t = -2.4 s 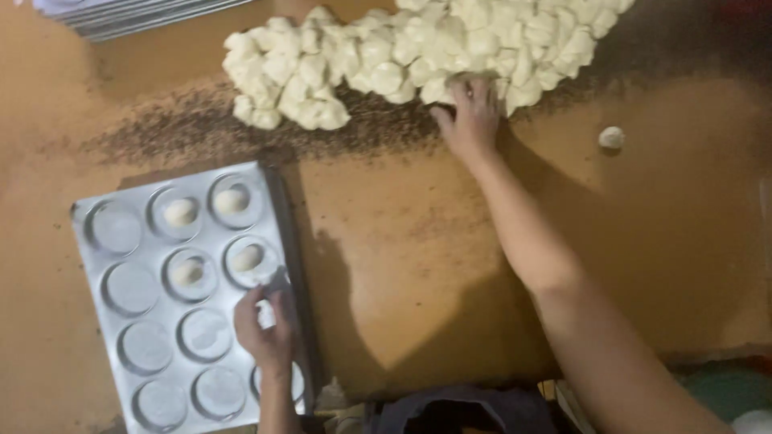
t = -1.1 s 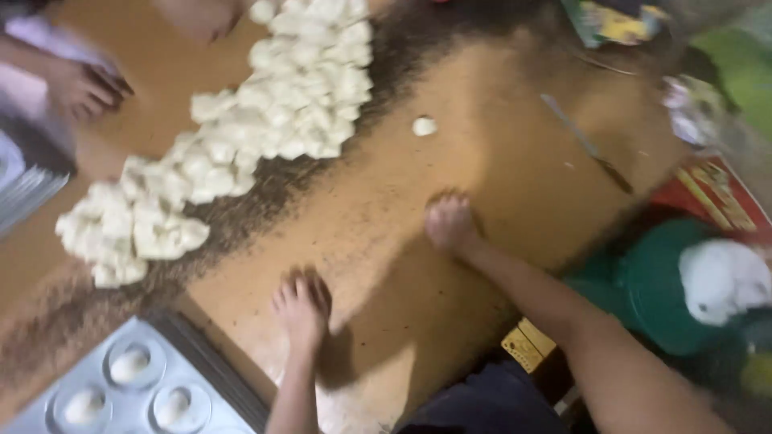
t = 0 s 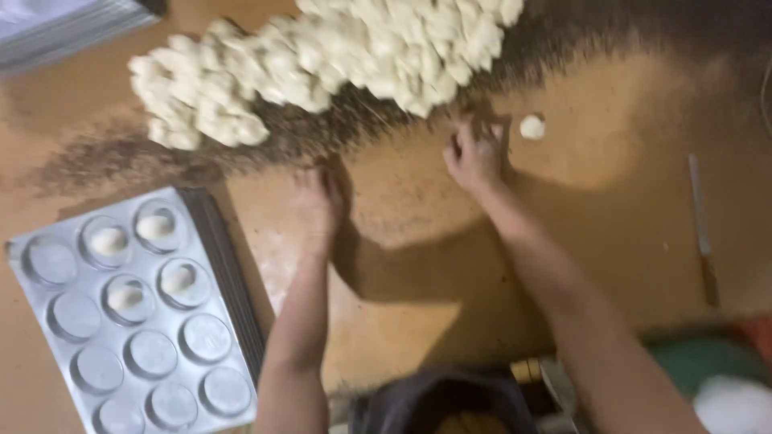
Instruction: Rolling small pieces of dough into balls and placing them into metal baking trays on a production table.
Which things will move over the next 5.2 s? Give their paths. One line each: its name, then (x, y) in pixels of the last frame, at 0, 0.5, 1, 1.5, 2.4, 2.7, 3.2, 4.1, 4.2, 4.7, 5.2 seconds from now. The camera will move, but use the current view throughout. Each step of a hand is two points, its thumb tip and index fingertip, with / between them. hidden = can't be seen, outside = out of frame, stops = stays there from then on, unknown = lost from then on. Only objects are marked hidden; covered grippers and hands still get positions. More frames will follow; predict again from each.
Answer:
small dough ball: (320, 187) (272, 310) (156, 370) stops
small dough ball: (475, 145) (301, 272) (206, 354) stops
small dough ball: hidden hidden hidden (418, 105) (351, 268) (348, 181) (353, 199) (224, 389) (178, 416) stops
small dough ball: hidden hidden hidden (483, 162) (468, 269) (473, 166) (444, 174) (261, 354) (226, 409) hidden hidden
small dough ball: hidden hidden hidden hidden hidden hidden hidden hidden hidden (408, 80) (447, 263)
left hand: (335, 182)/(327, 176) (268, 329)/(247, 314) (165, 367)/(113, 375) (422, 122)/(408, 109) (363, 262)/(363, 248) (368, 170)/(359, 171) (361, 194)/(357, 182) (213, 406)/(199, 383) outside/(163, 416) (205, 350)/(192, 346) (435, 76)/(434, 55)
right hand: (450, 152)/(456, 142) (289, 292)/(285, 277) (299, 210)/(301, 195) (468, 163)/(487, 157) (446, 264)/(458, 264) (446, 167)/(457, 156) (423, 179)/(423, 161) (246, 364)/(242, 353) (211, 414)/(207, 418) (377, 105)/(382, 98) (450, 267)/(456, 252)

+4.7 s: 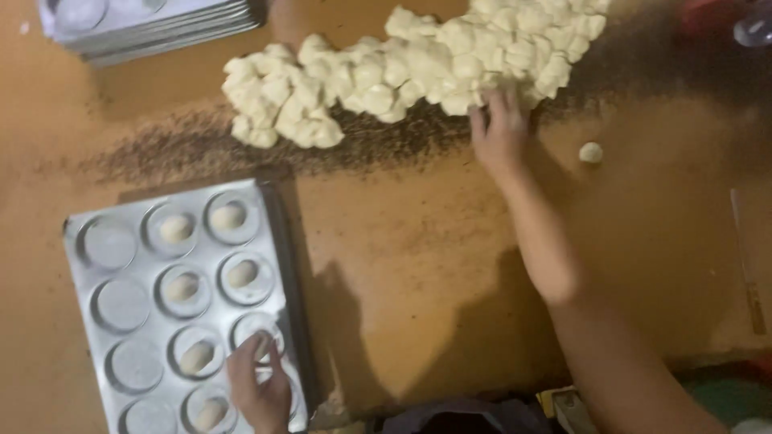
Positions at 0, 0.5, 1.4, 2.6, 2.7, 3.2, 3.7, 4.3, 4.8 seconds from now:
small dough ball: hidden (489, 73) (371, 259) (386, 189) (383, 205) (126, 310) (123, 305) stops
small dough ball: (497, 94) (501, 275) (547, 257) (492, 167) (482, 183) (112, 249) (119, 246) stops
small dough ball: hidden hidden hidden hidden hidden hidden (332, 115) (566, 306) (537, 273)
left hand: (272, 339)/(261, 333) (509, 97)/(511, 78) (397, 257)/(392, 241) (409, 175)/(397, 174) (407, 200)/(399, 191) (123, 326)/(98, 312) (202, 284)/(175, 272) (333, 187)/(325, 174) (349, 157)/(307, 141)
right hand: (469, 112)/(474, 107) (509, 277)/(516, 263) (527, 251)/(535, 247) (464, 165)/(471, 149) (467, 187)/(470, 170) (102, 265)/(86, 251) (311, 150)/(339, 101) (558, 313)/(565, 301) (524, 271)/(545, 261)

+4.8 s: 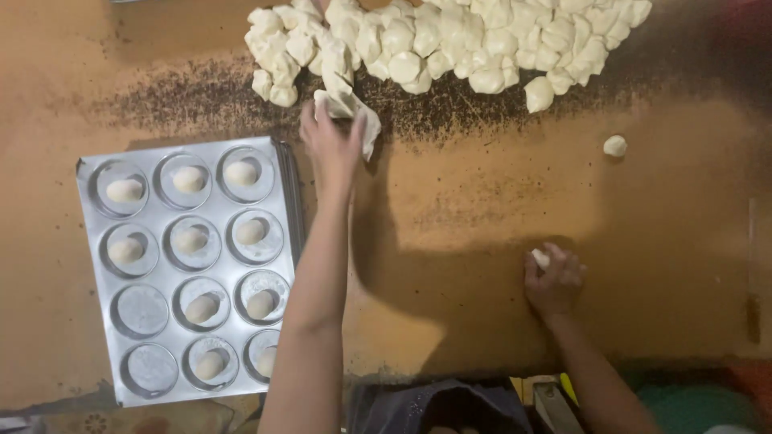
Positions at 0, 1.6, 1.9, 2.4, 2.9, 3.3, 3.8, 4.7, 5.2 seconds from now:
small dough ball: (344, 111) (428, 249) (502, 227) (484, 231) (467, 234) (475, 239) (519, 268) (389, 237) (400, 212)
small dough ball: (540, 258) hidden hidden hidden hidden hidden hidden (540, 236) (548, 218)
small dough piece: hidden hidden hidden (386, 235) (376, 173) (401, 146) stops
left hand: (366, 120)/(325, 99) (407, 255)/(415, 240) (432, 247)/(442, 236) (381, 251)/(386, 231) (381, 198)/(381, 175) (454, 248)/(446, 212) (528, 281)/(537, 263) (419, 233)/(408, 217) (427, 214)/(422, 190)
right hand: (527, 255)/(549, 247) (454, 255)/(461, 247) (570, 224)/(570, 221) (721, 164)/(721, 159) (529, 276)/(530, 260) (499, 243)/(516, 236) (535, 254)/(534, 249) (520, 223)/(533, 216) (529, 210)/(535, 211)

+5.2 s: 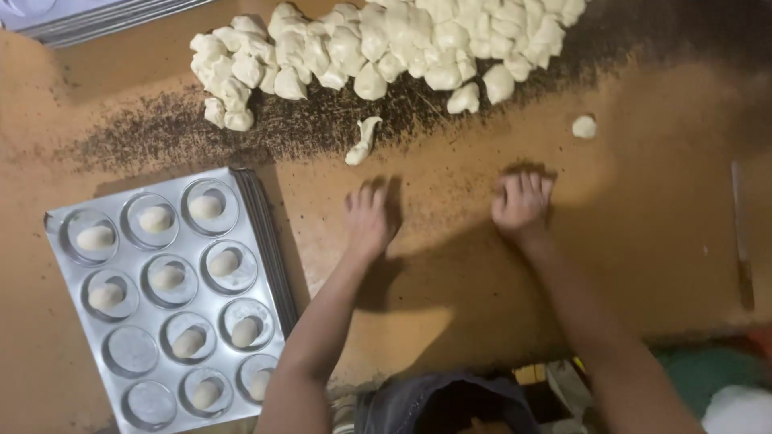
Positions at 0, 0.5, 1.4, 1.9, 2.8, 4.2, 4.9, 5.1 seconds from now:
metal twelve-cup baking tray: (175, 307) (175, 307) (175, 307) (175, 307) (203, 265) (30, 363) stops
small dough ball: (188, 341) (188, 341) (188, 341) (188, 341) (207, 304) (37, 393) stops
small dough ball: (245, 332) (245, 332) (245, 332) (245, 332) (255, 308) (82, 377) stops
small dough ball: (205, 393) (205, 393) (205, 393) (205, 393) (220, 364) (61, 433) stops
small dough ball: (261, 383) (261, 383) (261, 383) (261, 383) (273, 358) (106, 419) stops
small dough ball: (105, 295) (105, 295) (105, 295) (105, 295) (117, 272) outside stops
small dough ball: (95, 237) (95, 237) (95, 237) (95, 237) (105, 218) outside stops
small dough ball: (372, 207) (350, 207) (337, 219) (359, 265) (181, 349) outside stops
small dough ball: (522, 195) (518, 189) (509, 171) (402, 201) (160, 300) outside stops
small dough piece: (363, 141) (363, 141) (363, 141) (363, 141) (363, 141) (363, 141) (397, 115) (460, 269)
left hand: (400, 206)/(391, 183) (372, 193)/(366, 181) (357, 200)/(352, 190) (338, 278)/(330, 263) (239, 396)/(228, 401) (266, 274)/(225, 266) (398, 141)/(400, 136) (460, 280)/(457, 270)
right hand: (502, 189)/(508, 189) (501, 176)/(502, 174) (495, 170)/(499, 165) (394, 205)/(392, 181) (299, 283)/(297, 276) (464, 207)/(470, 197) (467, 212)/(476, 191) (476, 248)/(475, 234)

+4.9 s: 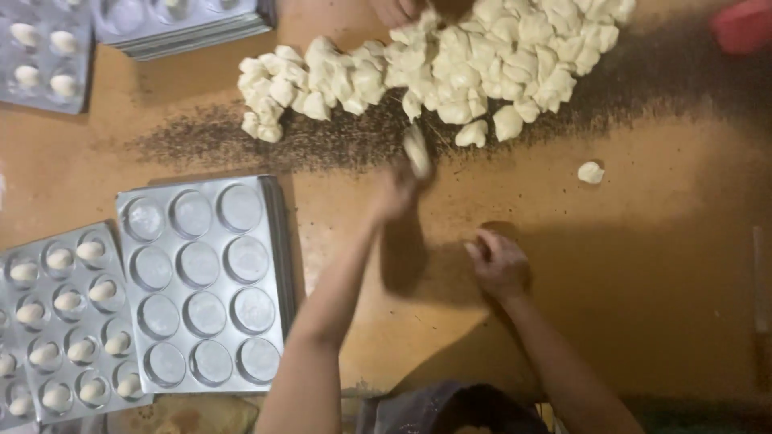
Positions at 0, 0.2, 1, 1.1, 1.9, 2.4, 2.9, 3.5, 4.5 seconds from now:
small dough piece: (416, 152) (456, 303) (359, 232) (375, 195) (355, 220) (330, 245) (183, 212) stops
small dough ball: hidden hidden (535, 242) (523, 196) (508, 199) (395, 211) (230, 211) stops
small dough ball: hidden hidden hidden hidden hidden hidden hidden (403, 256) (392, 197)
small dough ball: hidden hidden hidden hidden hidden hidden hidden (417, 253) (518, 196)
left hand: (413, 176)/(416, 171) (452, 314)/(451, 303) (378, 237)/(376, 225) (397, 194)/(391, 191) (375, 211)/(369, 203) (330, 251)/(325, 231) (225, 168)/(188, 148) (396, 237)/(391, 238) (414, 195)/(405, 195)
right hand: (470, 249)/(482, 231) (474, 285)/(475, 272) (514, 244)/(519, 234) (496, 193)/(501, 182) (487, 196)/(490, 186) (393, 222)/(392, 196) (279, 218)/(278, 193) (423, 246)/(422, 240) (495, 188)/(502, 184)

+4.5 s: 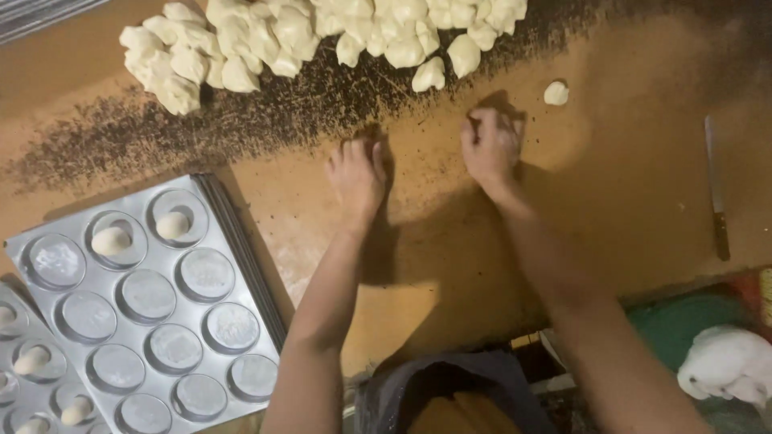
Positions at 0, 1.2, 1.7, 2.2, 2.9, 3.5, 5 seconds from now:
small dough ball: (357, 166) (379, 232) (370, 214) (346, 179) (309, 256) (137, 307) (139, 307)
small dough ball: (491, 136) (488, 207) (479, 192) (450, 170) (350, 192) (175, 291) (189, 287)
left hand: (381, 159)/(370, 162) (386, 220)/(378, 198) (375, 199)/(363, 183) (361, 179)/(357, 172) (317, 283)/(300, 259) (166, 304)/(142, 300) (358, 218)/(350, 199)
right hand: (465, 133)/(472, 126) (472, 199)/(471, 193) (465, 182)/(468, 167) (437, 179)/(434, 164) (346, 204)/(347, 189) (180, 303)/(177, 286) (472, 173)/(488, 175)

